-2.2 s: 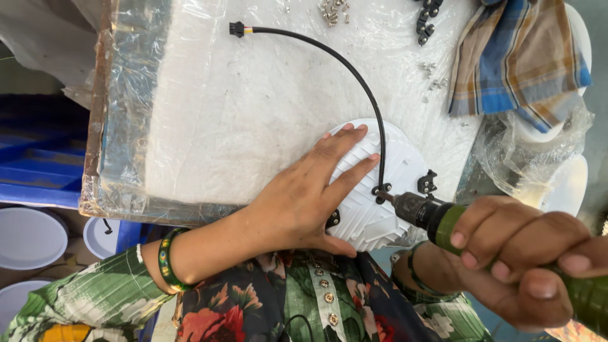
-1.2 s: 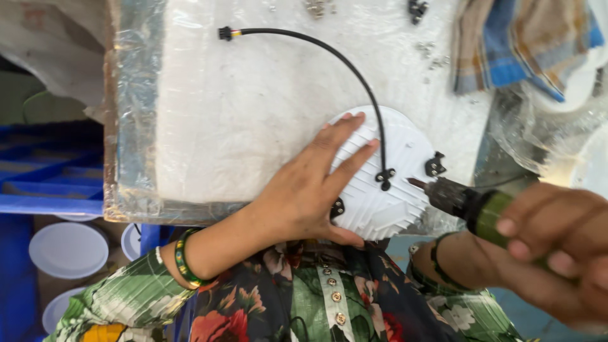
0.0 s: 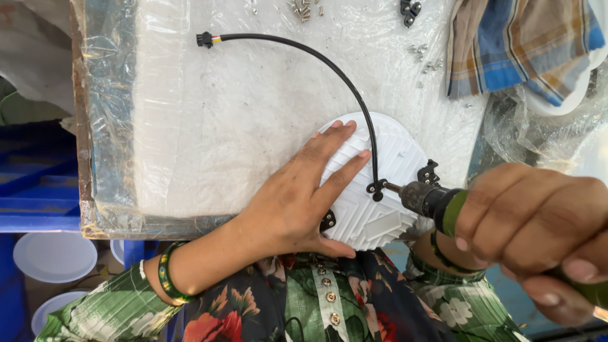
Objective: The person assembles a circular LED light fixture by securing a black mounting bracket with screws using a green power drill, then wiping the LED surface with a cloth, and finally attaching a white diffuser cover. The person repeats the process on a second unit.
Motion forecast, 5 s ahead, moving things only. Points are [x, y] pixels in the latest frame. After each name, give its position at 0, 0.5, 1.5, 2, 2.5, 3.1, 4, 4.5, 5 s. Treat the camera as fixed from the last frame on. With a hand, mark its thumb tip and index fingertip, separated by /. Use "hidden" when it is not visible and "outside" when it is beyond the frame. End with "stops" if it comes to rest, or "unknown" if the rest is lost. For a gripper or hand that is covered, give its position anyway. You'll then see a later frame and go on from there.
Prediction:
green power drill: [470, 217] [460, 220] outside hidden hidden hidden hidden hidden hidden
white round LED fixture with black cable: [371, 181] [370, 181] [387, 214] [414, 162] outside [367, 152] stops
left hand: [350, 260]/[365, 151] [351, 261]/[366, 155] [327, 219]/[345, 178] [195, 92]/[187, 10] outside [259, 136]/[280, 132] [221, 150]/[251, 137] [306, 156]/[305, 138] [318, 123]/[313, 121]
right hand: [537, 284]/[567, 268] [516, 272]/[530, 263] outside [463, 257]/[465, 248] outside outside [332, 172]/[328, 164] [331, 176]/[329, 167] [332, 172]/[331, 162]

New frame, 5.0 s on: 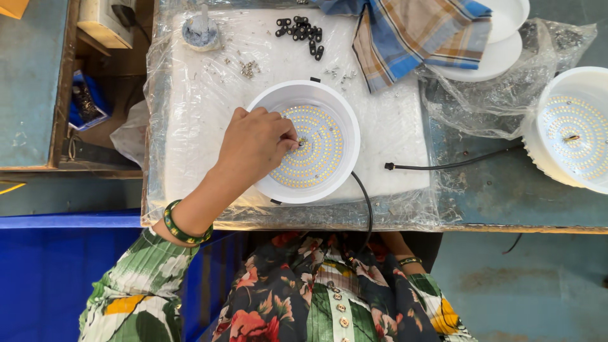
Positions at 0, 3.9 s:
blue and brown plaid cloth: [416, 38] [405, 74]
left hand: [293, 145]/[288, 144] [466, 95]/[447, 49]
right hand: [369, 218]/[368, 208] [458, 70]/[438, 44]

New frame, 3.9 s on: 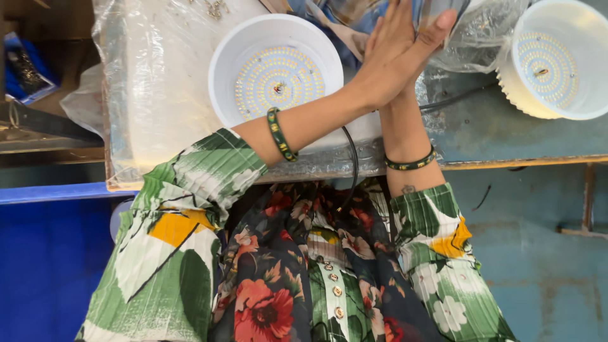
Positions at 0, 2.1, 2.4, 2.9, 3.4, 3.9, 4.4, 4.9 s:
blue and brown plaid cloth: [380, 17] [274, 13] [284, 47] [299, 143] [250, 70] [289, 119] [297, 60] [287, 126]
left hand: [441, 28]/outside [242, 24]/[257, 15] [277, 39]/[287, 38] [277, 142]/[298, 133] [242, 77]/[238, 65] [273, 107]/[305, 112] [289, 48]/[282, 70] [271, 134]/[285, 128]
right hand: [432, 8]/outside [350, 48]/[349, 23] [339, 76]/[339, 43] [341, 66]/[334, 45] [333, 71]/[333, 46] [337, 65]/[332, 44] [337, 67]/[336, 42] [332, 69]/[335, 47]

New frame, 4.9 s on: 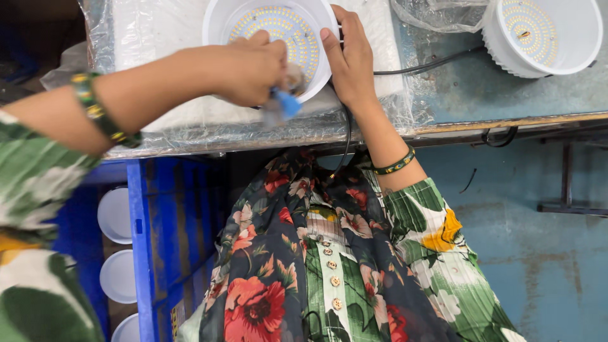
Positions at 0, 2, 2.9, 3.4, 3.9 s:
blue and brown plaid cloth: [283, 95] outside hidden hidden [456, 40]
white diffuser cover: hidden outside [573, 70] [503, 107] [491, 59]
left hand: [268, 99]/[282, 95] outside unknown
right hand: [327, 29]/[329, 8] [320, 47]/[326, 25] [560, 111]/[599, 97] [521, 134]/[521, 125] [530, 91]/[553, 68]

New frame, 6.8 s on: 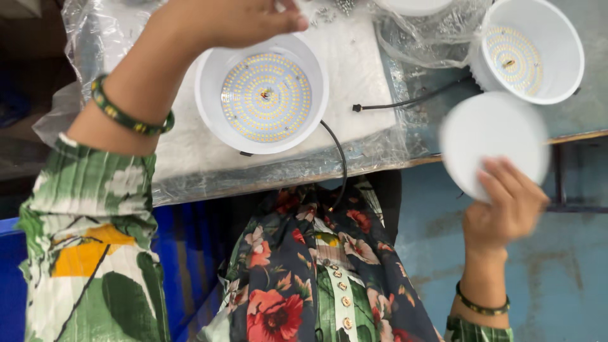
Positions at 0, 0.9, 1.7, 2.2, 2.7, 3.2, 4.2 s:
white diffuser cover: [494, 147] [360, 86] [350, 59] [347, 57] [319, 58] [276, 63] [250, 81]
right hand: [506, 188]/[492, 182] [423, 121]/[420, 45] [424, 59]/[407, 25] [428, 63]/[395, 23] [377, 86]/[372, 31] [309, 128]/[317, 28] [271, 151]/[289, 50]

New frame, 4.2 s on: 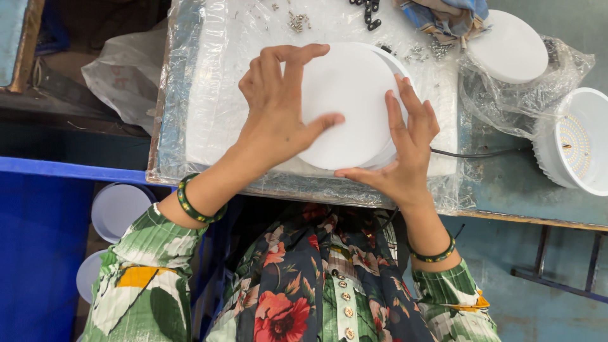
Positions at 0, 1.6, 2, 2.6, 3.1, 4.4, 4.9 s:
blue and brown plaid cloth: [445, 17] hidden outside [466, 116] [431, 127] [447, 155] [445, 170]
white diffuser cover: [342, 106] [288, 100] [353, 97] [466, 148] [443, 172] [438, 162] [442, 196]
left hand: [341, 123]/[319, 53] [255, 130]/[291, 11] [321, 147]/[355, 31] [453, 208]/[462, 78] [431, 183]/[458, 140] [436, 193]/[461, 113] [438, 231]/[475, 116]

